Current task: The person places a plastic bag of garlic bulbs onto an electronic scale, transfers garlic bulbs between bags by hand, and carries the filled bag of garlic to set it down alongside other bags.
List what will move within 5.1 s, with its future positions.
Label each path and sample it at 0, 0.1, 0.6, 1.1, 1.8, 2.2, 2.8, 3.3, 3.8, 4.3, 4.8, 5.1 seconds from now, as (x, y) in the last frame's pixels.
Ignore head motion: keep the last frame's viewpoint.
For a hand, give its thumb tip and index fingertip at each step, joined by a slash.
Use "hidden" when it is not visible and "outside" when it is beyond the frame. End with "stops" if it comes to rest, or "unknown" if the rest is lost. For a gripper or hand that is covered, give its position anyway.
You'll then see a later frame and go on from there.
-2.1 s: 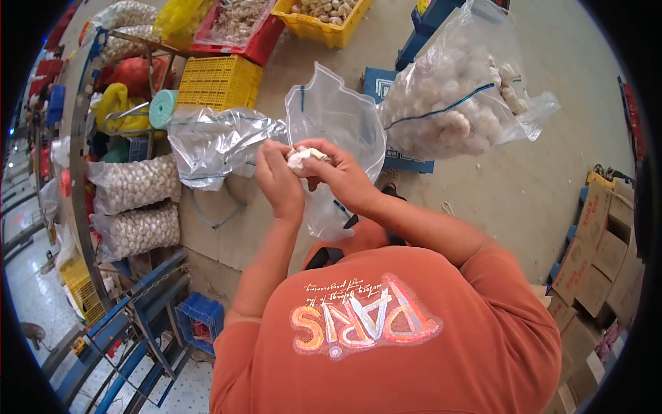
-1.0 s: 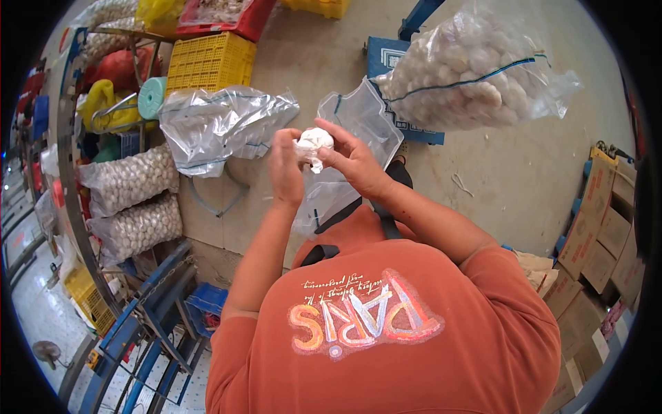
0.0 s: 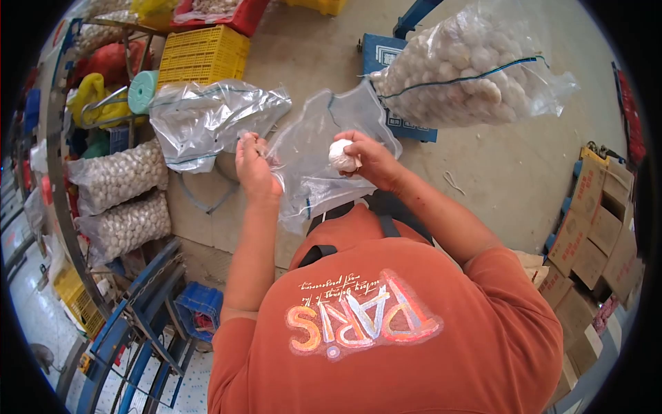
nearly empty clear plastic bag: (323, 150) (328, 146) (322, 174) (381, 119) (426, 117) (432, 113) (426, 116) (431, 124) (420, 116) (434, 113) (432, 103) (429, 108)
white garlic bulb: (343, 155) (335, 159) (346, 155) (392, 93) hidden hidden hidden hidden hidden hidden hidden hidden
pair of garlic bulbs: hidden hidden hidden hidden (508, 41) (571, 111) hidden hidden hidden hidden hidden hidden
pair of garlic bulbs: hidden hidden hidden hidden hidden hidden hidden (515, 47) (548, 98) hidden hidden hidden
white garlic bulb: hidden hidden hidden hidden hidden hidden hidden hidden hidden (526, 22) (554, 46) (420, 108)
left hand: (250, 134)/(258, 137) (253, 137)/(258, 140) (265, 192)/(241, 175) (325, 128)/(327, 124) (367, 88)/(363, 80) (387, 77)/(389, 75) (362, 81)/(369, 77) (373, 97)/(378, 92) (374, 78)/(376, 74) (374, 78)/(380, 75) (377, 65)/(385, 64) (376, 68)/(382, 67)
right hand: (345, 145)/(334, 139) (332, 155)/(330, 146) (347, 221)/(352, 216) (544, 76)/(538, 46) (515, 77)/(503, 52) (578, 140)/(568, 108) (547, 65)/(537, 57) (520, 68)/(504, 53) (553, 133)/(530, 65) (533, 35)/(525, 25) (557, 43)/(552, 32) (540, 76)/(541, 63)

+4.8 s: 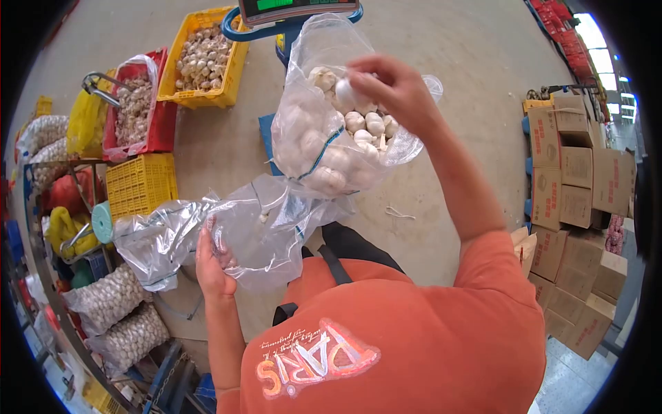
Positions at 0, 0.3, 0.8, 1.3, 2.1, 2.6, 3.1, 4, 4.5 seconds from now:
nearly empty clear plastic bag: (264, 230) (266, 233) (266, 234) (264, 233) (256, 243) (246, 262) (250, 262) (257, 281) (257, 283)
white garlic bulb: (352, 93) (257, 238) hidden hidden hidden hidden hidden hidden hidden
white garlic bulb: hidden hidden (360, 93) (356, 83) (248, 239) (234, 265) (246, 254) hidden hidden
left hand: (203, 232)/(214, 220) (204, 234)/(214, 222) (206, 237)/(214, 224) (208, 239)/(217, 228) (211, 236)/(220, 224) (219, 267)/(220, 252) (202, 263)/(206, 258) (228, 305)/(204, 303) (209, 322)/(208, 310)
right hand: (349, 90)/(347, 73) (327, 167)/(322, 149) (365, 112)/(348, 88) (362, 96)/(363, 93) (259, 251)/(242, 234) (243, 279)/(227, 257) (248, 270)/(242, 247) (308, 305)/(307, 303) (312, 308)/(308, 305)

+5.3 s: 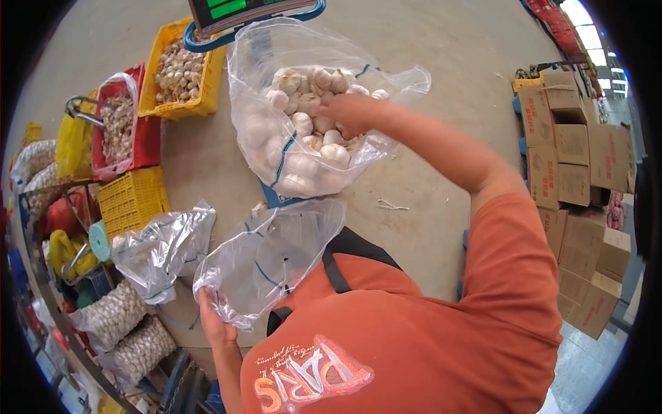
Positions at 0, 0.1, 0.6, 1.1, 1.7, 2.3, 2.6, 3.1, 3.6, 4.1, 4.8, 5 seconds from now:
nearly empty clear plastic bag: (269, 261) (269, 258) (270, 252) (273, 252) (266, 249) (265, 246) (231, 247) (244, 255) (214, 308) (238, 267) (267, 239) (267, 239)
large clear bag full of garlic: (310, 114) (310, 114) (310, 114) (310, 114) (310, 114) (310, 114) (310, 114) (323, 127) (318, 106) (320, 118) (317, 109) (317, 117)
white garlic bulb: hidden hidden (327, 94) (267, 240) hidden hidden hidden hidden hidden hidden hidden hidden
white garlic bulb: hidden hidden hidden hidden hidden (298, 120) (242, 281) hidden hidden hidden hidden hidden
left hand: (199, 289)/(211, 285) (200, 286)/(211, 284) (199, 273)/(208, 271) (199, 276)/(211, 275) (196, 268)/(206, 266) (192, 254)/(203, 255) (189, 257)/(202, 254) (174, 286)/(185, 283) (157, 344)/(163, 338) (172, 279)/(183, 268) (252, 226)/(221, 207) (281, 213)/(245, 182)
right hand: (344, 134)/(312, 116) (345, 136)/(313, 118) (334, 124)/(318, 91) (297, 140)/(293, 129) (301, 110)/(267, 107) (316, 136)/(305, 110) (272, 287)/(244, 264) (304, 201)/(304, 172) (283, 146)/(285, 139) (287, 160)/(288, 154) (287, 193)/(274, 169) (317, 180)/(309, 163)

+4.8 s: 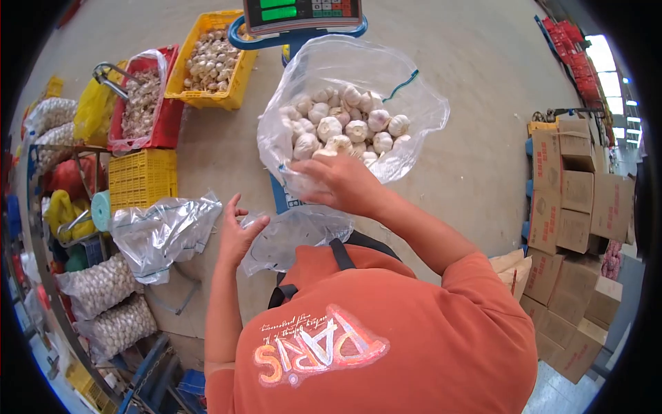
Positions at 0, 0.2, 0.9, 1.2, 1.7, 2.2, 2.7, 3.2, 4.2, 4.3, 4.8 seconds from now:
nearly empty clear plastic bag: (288, 236) (288, 236) (288, 236) (288, 236) (288, 236) (247, 255) (231, 263) (244, 266) (218, 294) (203, 298) (208, 285)
large clear bag full of garlic: (346, 122) (344, 128) (339, 128) (335, 138) (337, 146) stops
handful of garlic bulbs: hidden hidden hidden hidden hidden hidden (226, 267) (228, 294) hidden hidden hidden
left hand: (267, 220)/(238, 198) (297, 213)/(266, 178) (299, 183)/(266, 153) (289, 202)/(266, 175) (252, 290)/(232, 248) (219, 253)/(220, 254) (203, 278)/(208, 274) (200, 301)/(204, 293) (162, 358)/(164, 344) (157, 363)/(154, 354) (154, 316)/(158, 313)
right hand: (310, 193)/(302, 169) (339, 186)/(334, 170) (316, 183)/(302, 147) (317, 168)/(302, 149) (315, 170)/(318, 146) (324, 164)/(329, 146) (215, 233)/(208, 252) (210, 273)/(212, 285) (224, 254)/(228, 250) (208, 263)/(209, 259) (233, 293)/(228, 288)

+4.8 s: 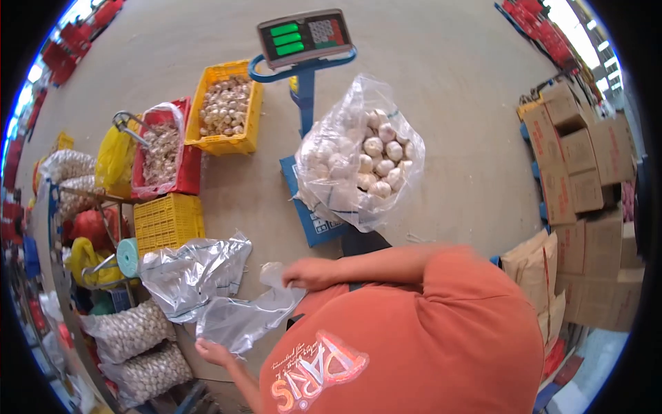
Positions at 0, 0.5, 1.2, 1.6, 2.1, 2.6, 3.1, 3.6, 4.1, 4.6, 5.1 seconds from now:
nearly empty clear plastic bag: (248, 316) (303, 284) (303, 284) (303, 284) (303, 284) (303, 284) (303, 284) (303, 284) (302, 308) (313, 294) (299, 313)
large clear bag full of garlic: (360, 157) (356, 162) (338, 168) (309, 160) (324, 150) (339, 162) (340, 160) (334, 169) (323, 194) (321, 199) (323, 174)
left hand: (198, 338)/(202, 336) (292, 248)/(268, 238) (301, 175)/(309, 171) (275, 139)/(286, 139) (291, 150)/(306, 149) (308, 164)/(320, 168) (305, 182)/(315, 184) (297, 328)/(273, 330) (343, 324)/(335, 330) (339, 306)/(338, 310) (275, 308)/(281, 306)
right hand: (288, 287)/(283, 283) (408, 164)/(421, 141) (416, 112)/(407, 119) (385, 106)/(374, 114) (397, 90)/(389, 103) (411, 96)/(404, 107) (414, 97)/(419, 84) (313, 172)/(297, 160) (317, 210)/(302, 204) (341, 215)/(328, 209) (311, 150)/(300, 141)

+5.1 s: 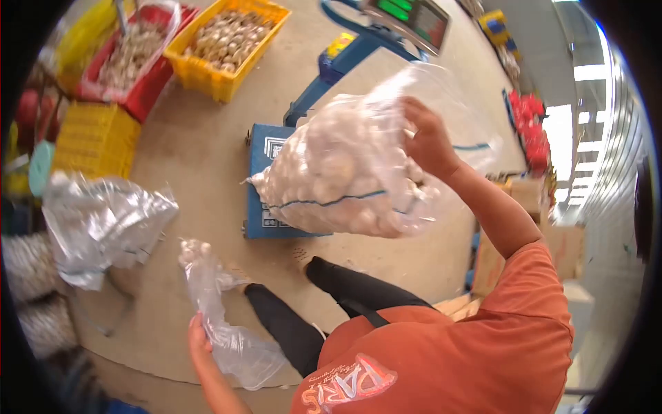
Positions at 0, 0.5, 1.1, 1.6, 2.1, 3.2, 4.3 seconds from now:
nearly empty clear plastic bag: (222, 321) (211, 319) (221, 311) (219, 296) (245, 295) (262, 284) (242, 277)
large clear bag full of garlic: (357, 166) (398, 159) stops
white garlic bulb: hidden hidden hidden hidden (417, 155) (319, 309) hidden
left hand: (199, 312)/(206, 310) (193, 298)/(199, 307) (231, 341)/(227, 345) (194, 317)/(206, 337) (197, 293)/(208, 306) (205, 268)/(209, 284) (179, 248)/(188, 264)
right hand: (393, 129)/(387, 109) (228, 367)/(218, 328) (239, 280)/(245, 280) (488, 264)/(472, 264) (418, 159)/(412, 148) (333, 344)/(309, 297) (434, 174)/(430, 172)

